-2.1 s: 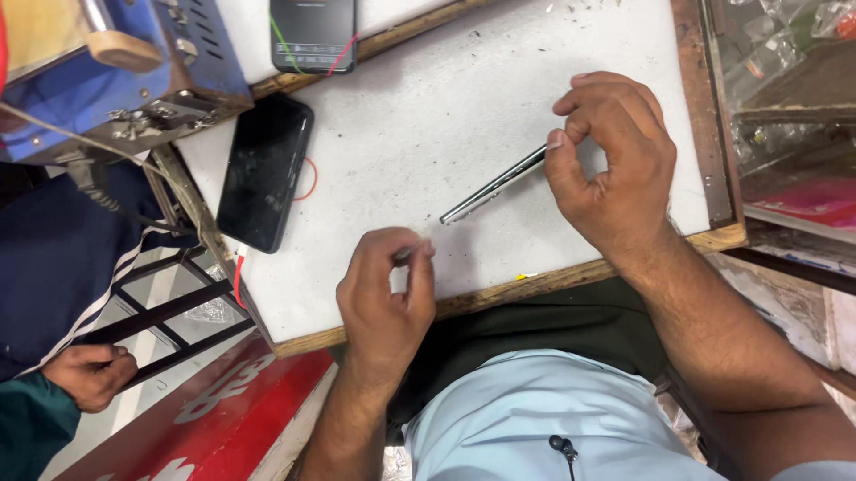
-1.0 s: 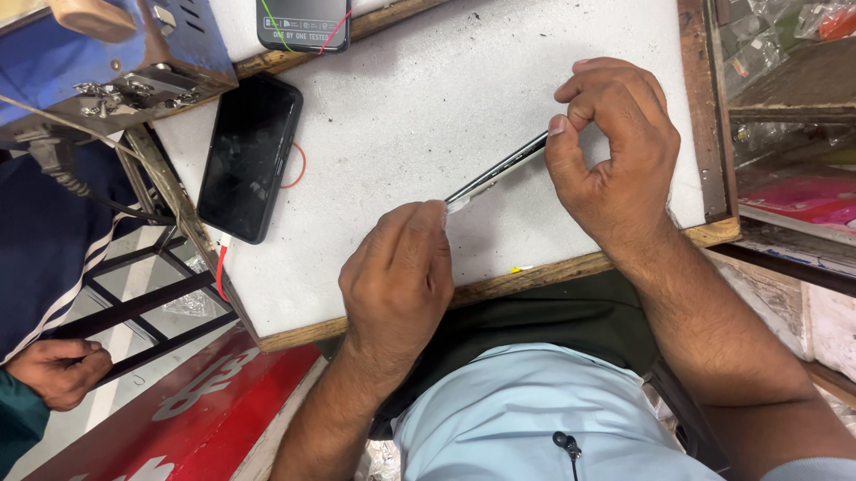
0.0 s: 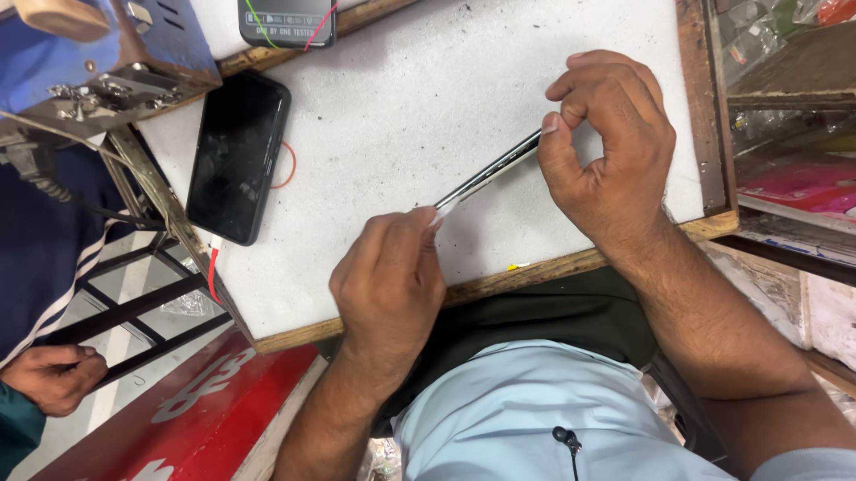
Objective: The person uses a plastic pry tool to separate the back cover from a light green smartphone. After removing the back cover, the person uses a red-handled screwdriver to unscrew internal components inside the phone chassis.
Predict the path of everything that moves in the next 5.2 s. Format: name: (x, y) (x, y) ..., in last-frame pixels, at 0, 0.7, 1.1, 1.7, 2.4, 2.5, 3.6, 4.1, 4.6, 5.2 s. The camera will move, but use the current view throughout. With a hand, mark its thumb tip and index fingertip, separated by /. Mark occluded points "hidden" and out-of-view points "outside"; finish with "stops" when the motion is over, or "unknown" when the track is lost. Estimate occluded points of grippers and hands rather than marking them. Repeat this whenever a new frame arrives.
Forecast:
small clear plastic pry tool: (443, 211) (433, 213) (439, 215) (436, 220) (413, 236) (415, 234) (434, 227) (435, 222) (440, 220) (423, 242)
left hand: (431, 218)/(429, 209) (419, 227)/(420, 209) (426, 223)/(428, 205) (432, 222)/(422, 222) (409, 245)/(405, 234) (412, 243)/(409, 234) (434, 228)/(422, 229) (433, 229)/(421, 227) (439, 221)/(426, 229) (417, 246)/(412, 240)

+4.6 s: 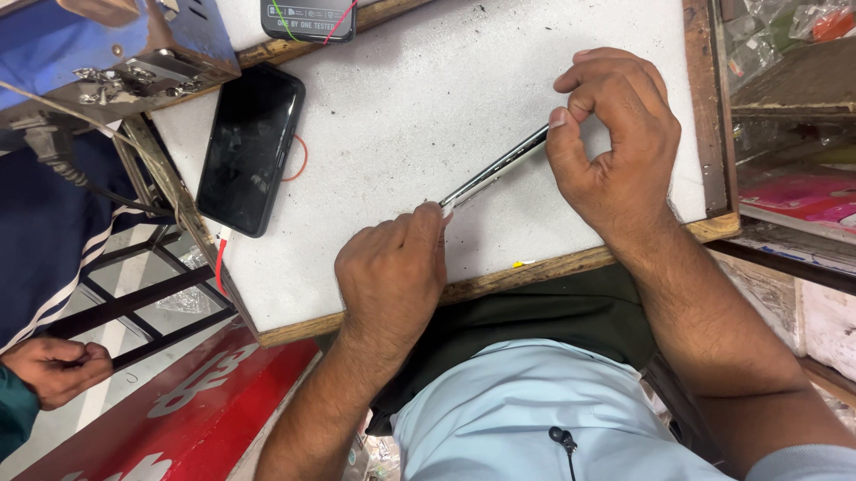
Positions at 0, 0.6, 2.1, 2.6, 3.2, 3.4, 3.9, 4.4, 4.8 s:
smartphone chassis: (531, 140) (533, 140) (497, 167) (496, 171) (492, 183) (506, 173) stops
light green phone back cover: (531, 148) (533, 148) (493, 177) (494, 181) (493, 192) (507, 181) stops
small clear plastic pry tool: (447, 211) (425, 240) (438, 216) (424, 222) (440, 222) (432, 231) (443, 221) (441, 221) (450, 217)
left hand: (446, 213)/(433, 220) (423, 236)/(419, 230) (426, 234)/(428, 235) (440, 224)/(434, 222) (446, 232)/(439, 234) (437, 236)/(431, 234) (453, 224)/(441, 228) (438, 234)/(436, 236) (446, 223)/(441, 230)
right hand: (562, 105)/(577, 125) (568, 101)/(582, 120) (509, 162)/(518, 166) (512, 167)/(516, 170) (505, 171)/(523, 181) (497, 188)/(530, 185) (491, 185)/(525, 175) (490, 185)/(530, 183) (494, 190)/(530, 187)

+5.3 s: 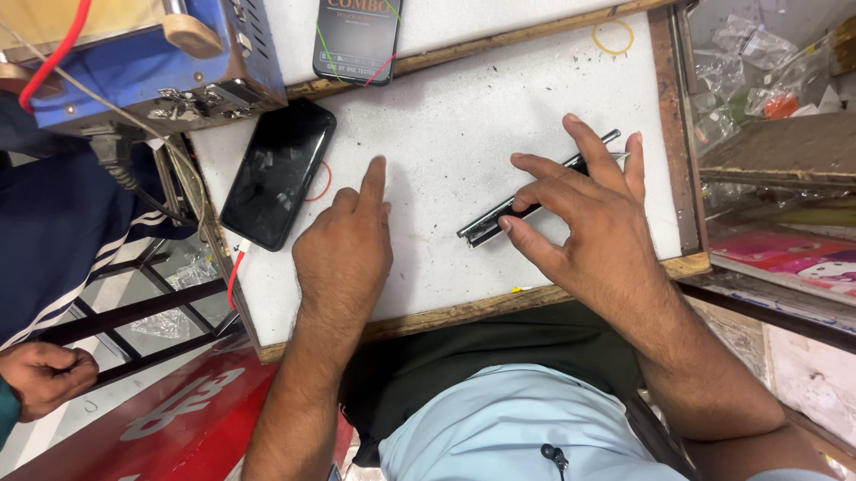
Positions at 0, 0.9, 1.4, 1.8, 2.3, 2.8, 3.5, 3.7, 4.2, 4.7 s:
smartphone chassis: (514, 200) (521, 204) (498, 194) (499, 191) (507, 202) (523, 188) (514, 181) (522, 183) (493, 199) (493, 199)
light green phone back cover: (516, 215) (522, 234) (476, 238) (434, 239) (428, 233) (345, 224) (352, 221) stops
small clear plastic pry tool: (432, 230) (356, 205) (356, 205) (356, 205) (356, 205) hidden hidden hidden hidden hidden
left hand: (387, 212)/(372, 165) (499, 282)/(495, 258) (444, 245)/(426, 224) (436, 232)/(423, 194) (425, 227)/(422, 188) (350, 215)/(333, 172) (525, 256)/(494, 171) (501, 261)/(497, 184) (209, 192)/(126, 166) (162, 211)/(115, 210)
right hand: (508, 228)/(524, 218) (550, 207)/(527, 172) (515, 216)/(515, 188) (516, 216)/(508, 208) (523, 215)/(499, 196) (530, 198)/(510, 192) (517, 217)/(492, 189) (568, 217)/(548, 181) (714, 157)/(740, 121) (689, 174)/(727, 111)

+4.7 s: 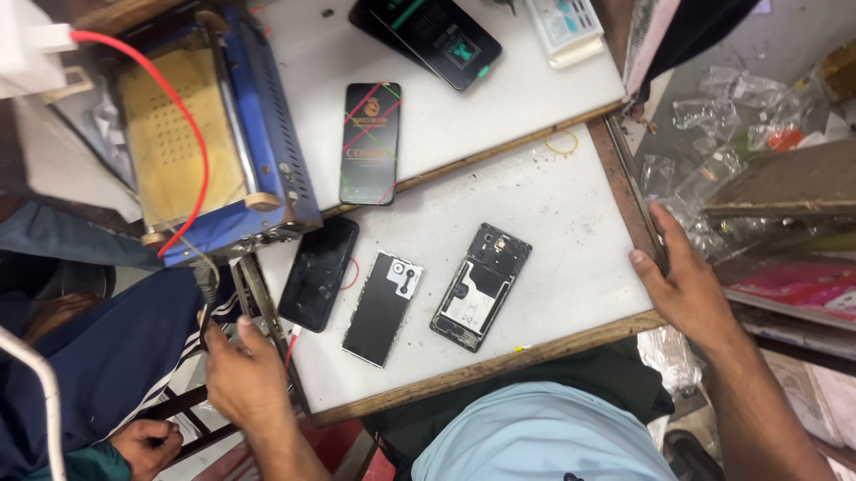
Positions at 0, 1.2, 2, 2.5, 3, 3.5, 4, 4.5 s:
red-handled screwdriver: hidden hidden hidden hidden hidden (422, 362) (365, 341) (394, 333)
left hand: (243, 317)/(212, 319) (247, 310)/(253, 300) (309, 292)/(277, 263) (305, 315)/(277, 276) (365, 360)/(357, 337) (437, 360)/(438, 350) (378, 347)/(379, 334) (419, 333)/(359, 308)
right hand: (635, 254)/(658, 203) (619, 218)/(629, 184) (555, 116)/(545, 98) outside unknown

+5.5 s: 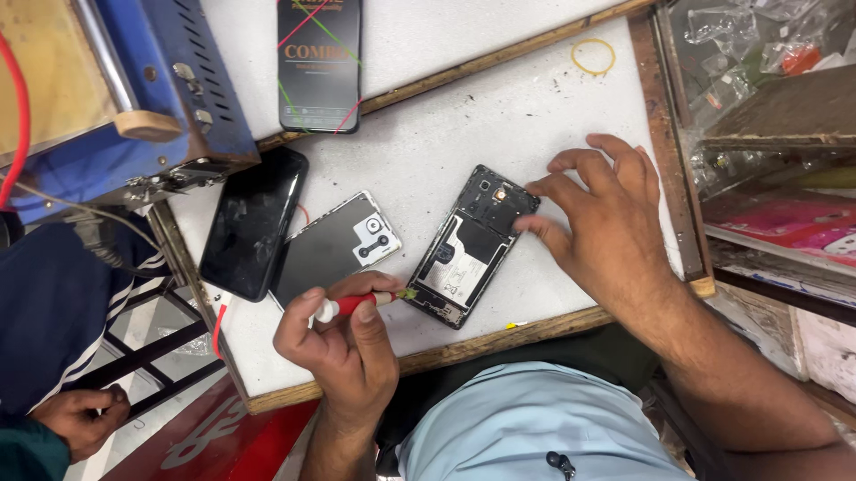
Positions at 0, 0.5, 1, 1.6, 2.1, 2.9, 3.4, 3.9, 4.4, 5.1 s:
red-handled screwdriver: (361, 303) (424, 231) (423, 226) (359, 321) (370, 316) (391, 303) (384, 299) (374, 309) (394, 292) (396, 298)
left hand: (375, 303)/(332, 286) (442, 231)/(409, 205) (440, 227)/(412, 203) (380, 313)/(331, 306) (394, 306)/(349, 301) (423, 304)/(388, 300) (411, 303)/(386, 285) (398, 301)/(363, 290) (401, 310)/(390, 292) (407, 308)/(394, 290)
right hand: (522, 231)/(537, 193) (523, 234)/(541, 195) (524, 229)/(536, 195) (538, 215)/(540, 188) (530, 222)/(536, 187) (525, 249)/(504, 233) (449, 317)/(432, 293) (447, 318)/(432, 296) (448, 315)/(433, 292) (447, 291)/(425, 269)

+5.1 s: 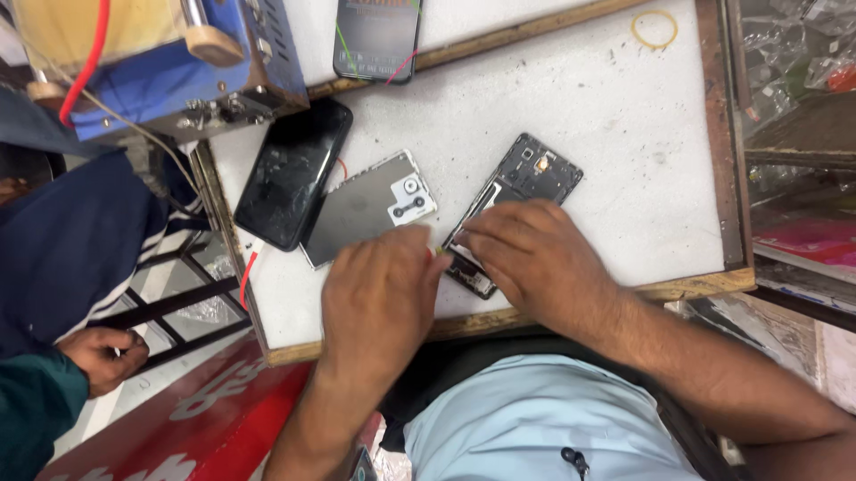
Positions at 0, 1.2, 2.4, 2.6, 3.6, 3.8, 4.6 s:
smartphone chassis: (518, 200) (492, 248) (510, 197) (513, 194) (506, 210) (510, 204) (511, 204)
light green phone back cover: (368, 208) (382, 202) (415, 183) stops
red-handled screwdriver: (435, 254) hidden (393, 274) (400, 275) (417, 273) (419, 274) (425, 280)
left hand: (443, 266)/(435, 244) (438, 265)/(442, 237) (425, 265)/(375, 251) (432, 267)/(391, 255) (440, 270)/(415, 255) (429, 283)/(426, 270) (431, 285)/(431, 272)
right hand: (479, 259)/(460, 233) (425, 222)/(373, 197) (460, 264)/(448, 239) (454, 255)/(449, 236) (479, 280)/(464, 256) (483, 298)/(470, 273) (483, 298)/(469, 273)

